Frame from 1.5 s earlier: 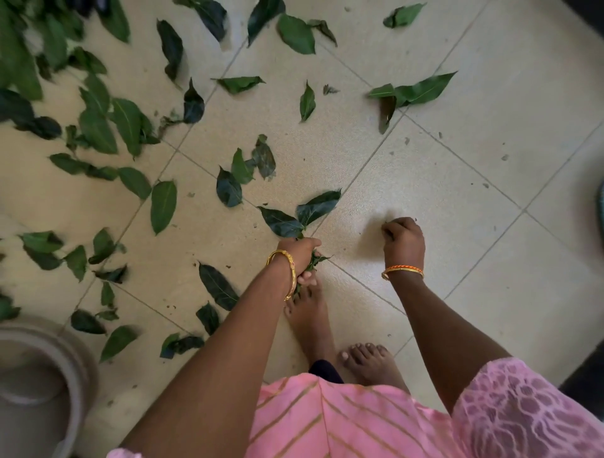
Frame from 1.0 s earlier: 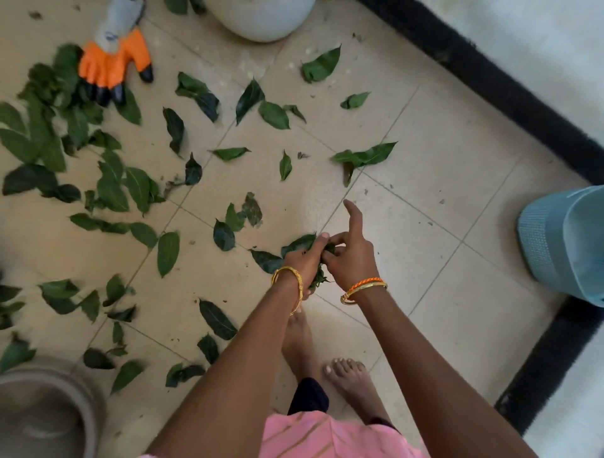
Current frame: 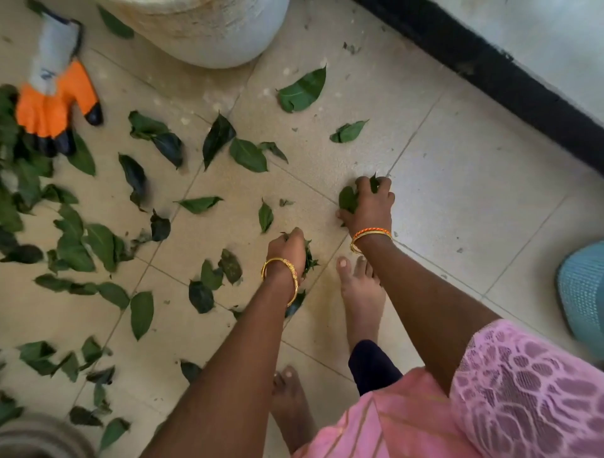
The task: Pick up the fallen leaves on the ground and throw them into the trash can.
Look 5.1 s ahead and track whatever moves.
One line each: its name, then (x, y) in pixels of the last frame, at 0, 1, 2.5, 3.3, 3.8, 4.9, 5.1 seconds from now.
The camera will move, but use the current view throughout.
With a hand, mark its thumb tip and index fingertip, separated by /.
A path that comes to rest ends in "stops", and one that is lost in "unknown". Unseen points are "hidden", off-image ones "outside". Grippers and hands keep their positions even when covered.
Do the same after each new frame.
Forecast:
bunch of gathered leaves: (305, 257) (316, 203) (251, 194) (246, 226) (228, 229) (209, 244) (224, 247)
broad green leaf: (302, 92) (302, 92) (252, 167) hidden hidden hidden hidden
pointed dark leaf: (218, 138) (218, 138) (218, 138) (218, 138) (218, 138) (198, 200) hidden
left hand: (297, 235)/(306, 245) (309, 187)/(323, 203) (226, 144)/(249, 194) (244, 210)/(243, 215) (224, 214)/(222, 212) (170, 195)/(208, 223) (205, 229)/(225, 242)
right hand: (344, 211)/(360, 185) (332, 194)/(307, 195) (262, 190)/(255, 184) (246, 189)/(240, 176) (252, 156)/(249, 148) (204, 220)/(196, 206) (214, 247)/(206, 216)

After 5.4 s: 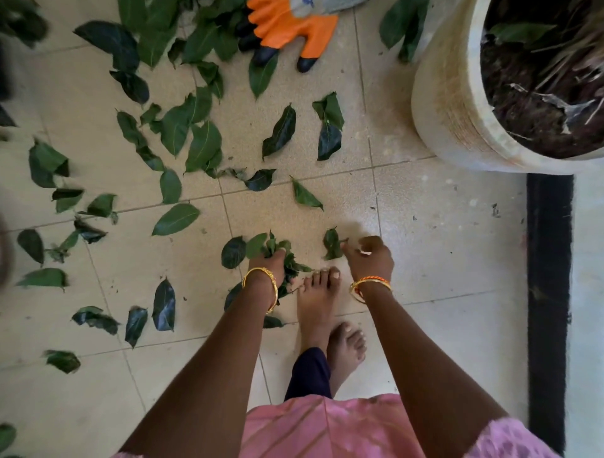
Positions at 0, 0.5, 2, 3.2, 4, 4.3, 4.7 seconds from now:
bunch of gathered leaves: (283, 264) (272, 257) (269, 216) (286, 175) (248, 236) (251, 250) (257, 262)
narrow green leaf: (306, 195) (306, 195) (298, 183) hidden hidden hidden hidden
dark glossy leaf: (328, 141) (328, 141) (328, 141) (295, 154) hidden hidden hidden
folded green leaf: (328, 110) (328, 110) (328, 110) (293, 146) hidden hidden hidden
long wavy dark leaf: (279, 131) (279, 131) (279, 131) (279, 131) (272, 148) (254, 199) (260, 206)
left hand: (283, 247)/(275, 255) (274, 237)/(276, 251) (264, 194)/(271, 209) (270, 144)/(289, 168) (236, 218)/(245, 224) (235, 232)/(243, 240) (233, 242)/(256, 253)
right hand: (340, 246)/(356, 244) (325, 239)/(343, 233) (303, 176)/(301, 174) (301, 160)/(289, 146) (281, 141)/(273, 137) (271, 194)/(263, 194) (272, 194)/(262, 196)

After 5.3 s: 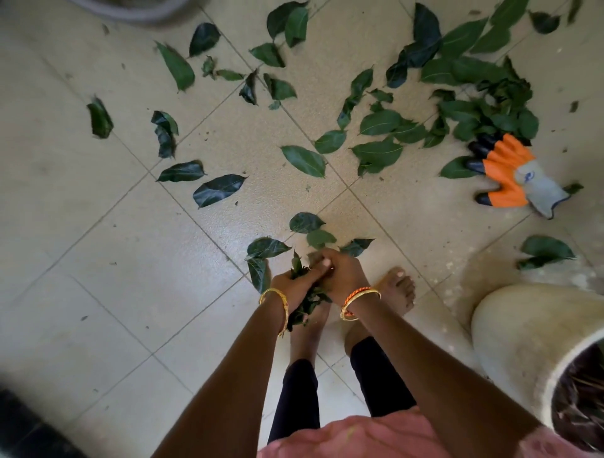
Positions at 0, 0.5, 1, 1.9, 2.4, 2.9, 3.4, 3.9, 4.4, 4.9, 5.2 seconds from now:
bunch of gathered leaves: (307, 295) (285, 294) (267, 307) (284, 298) (260, 292) (259, 301) (232, 303) (232, 305) (188, 335) hidden hidden
small dark leaf: (356, 246) (347, 252) (339, 257) hidden hidden hidden hidden hidden hidden hidden hidden
dark oval leaf: (306, 223) (306, 223) (306, 223) (306, 223) (306, 223) (297, 232) hidden hidden hidden hidden hidden
small light green leaf: (320, 238) (320, 238) (320, 238) (299, 266) hidden hidden hidden hidden hidden hidden hidden
dark veined leaf: (267, 247) (267, 247) (267, 247) (267, 247) (267, 247) (267, 247) (268, 256) (242, 277) hidden hidden hidden
left hand: (323, 256)/(315, 277) (281, 271)/(285, 280) (292, 278)/(294, 271) (286, 264)/(286, 274) (255, 269)/(259, 282) (293, 281)/(295, 281) (226, 291)/(232, 293) (225, 286)/(235, 291) (171, 291)/(205, 303) unknown
right hand: (320, 278)/(313, 265) (327, 250)/(328, 245) (339, 260)/(337, 252) (297, 274)/(303, 253) (305, 243)/(301, 227) (297, 237)/(295, 234) (269, 289)/(260, 282) (236, 288)/(237, 278) (196, 305)/(195, 300) outside unknown

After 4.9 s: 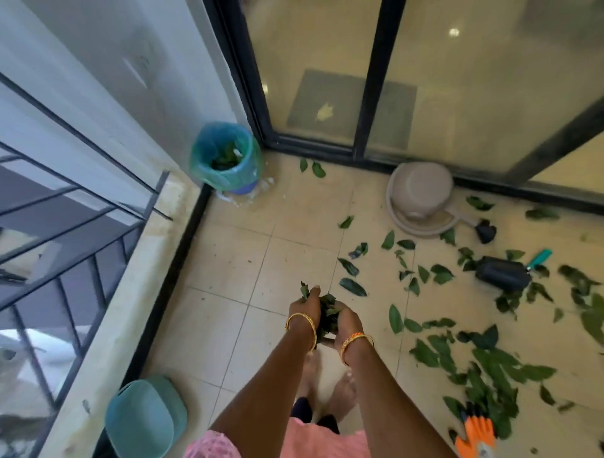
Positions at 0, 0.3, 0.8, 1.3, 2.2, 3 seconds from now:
bunch of gathered leaves: (326, 313) (306, 271) (197, 168) (170, 114) (226, 150) (227, 153)
left hand: (318, 288)/(321, 303) (285, 234)/(291, 255) (175, 126)/(203, 155) (136, 74)/(182, 108) (221, 143)/(218, 146) (247, 147)/(249, 150)
right hand: (325, 310)/(317, 309) (304, 260)/(291, 261) (206, 161)/(200, 167) (185, 102)/(191, 117) (232, 139)/(240, 143) (265, 139)/(263, 142)

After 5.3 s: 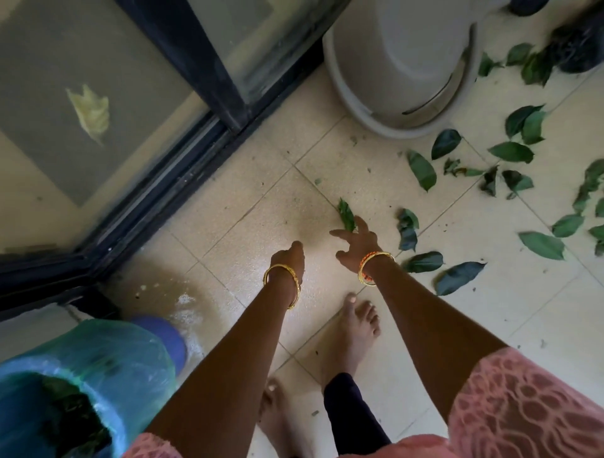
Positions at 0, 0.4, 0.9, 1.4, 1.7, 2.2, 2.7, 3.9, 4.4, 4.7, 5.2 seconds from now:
handful of green leaves: hidden hidden (370, 225) (374, 222) (380, 222) (419, 222) hidden (432, 222) (433, 192) (419, 145) (417, 172)
curled dark leaf: (408, 229) (408, 229) (408, 229) (406, 227) (407, 231) (428, 222) hidden hidden hidden hidden hidden
large dark glossy leaf: (459, 278) (459, 278) (459, 278) (459, 278) (459, 278) (459, 278) (459, 278) (441, 233) hidden hidden hidden
left hand: (300, 236)/(309, 255) (324, 219)/(332, 230) (376, 212)/(371, 220) (389, 215)/(383, 210) (388, 219)/(399, 213) (421, 211)/(430, 216) (430, 209)/(394, 211) (459, 196)/(436, 217) (437, 176)/(447, 189) (440, 148)/(429, 162) (425, 159)/(430, 164)
right hand: (340, 253)/(335, 228) (346, 244)/(340, 231) (403, 248)/(407, 219) (407, 237)/(405, 221) (405, 225)/(407, 223) (430, 221)/(427, 210) (407, 255)/(417, 253) (436, 235)/(440, 222) (461, 181)/(462, 171) (462, 165)/(479, 165) (457, 165)/(454, 165)

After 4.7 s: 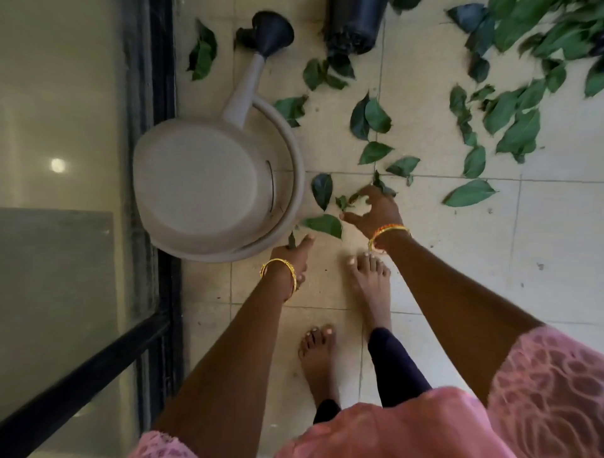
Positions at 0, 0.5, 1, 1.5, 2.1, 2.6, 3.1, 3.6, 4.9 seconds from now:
handful of green leaves: (293, 247) (315, 251) (320, 246) (308, 252) (370, 209) (365, 185) (362, 187) (367, 178) (384, 167)
small leafy sprig: (347, 201) (351, 201) (325, 218) hidden hidden hidden hidden hidden hidden
dark teardrop leaf: (322, 190) (322, 190) (322, 190) (323, 205) (378, 192) hidden hidden hidden hidden
twisted dark leaf: (382, 185) (382, 185) (382, 185) (382, 185) (382, 185) (382, 185) (389, 182) (383, 166) hidden
small folded green leaf: (403, 167) (403, 167) (403, 167) (403, 167) (403, 167) (403, 167) (399, 186) hidden hidden
left hand: (312, 232)/(313, 252) (314, 229)/(319, 239) (316, 228)/(325, 237) (300, 242)/(303, 253) (366, 175)/(372, 202) (370, 172)/(374, 176) (374, 168)/(374, 181) (374, 154)/(370, 170) (389, 156)/(385, 151)
right hand: (342, 216)/(358, 196) (345, 201)/(343, 200) (321, 228)/(315, 222) (334, 232)/(324, 218) (372, 209)/(375, 196) (379, 198)/(400, 161) (391, 184)/(388, 181) (387, 171)/(377, 162) (441, 183)/(459, 167)

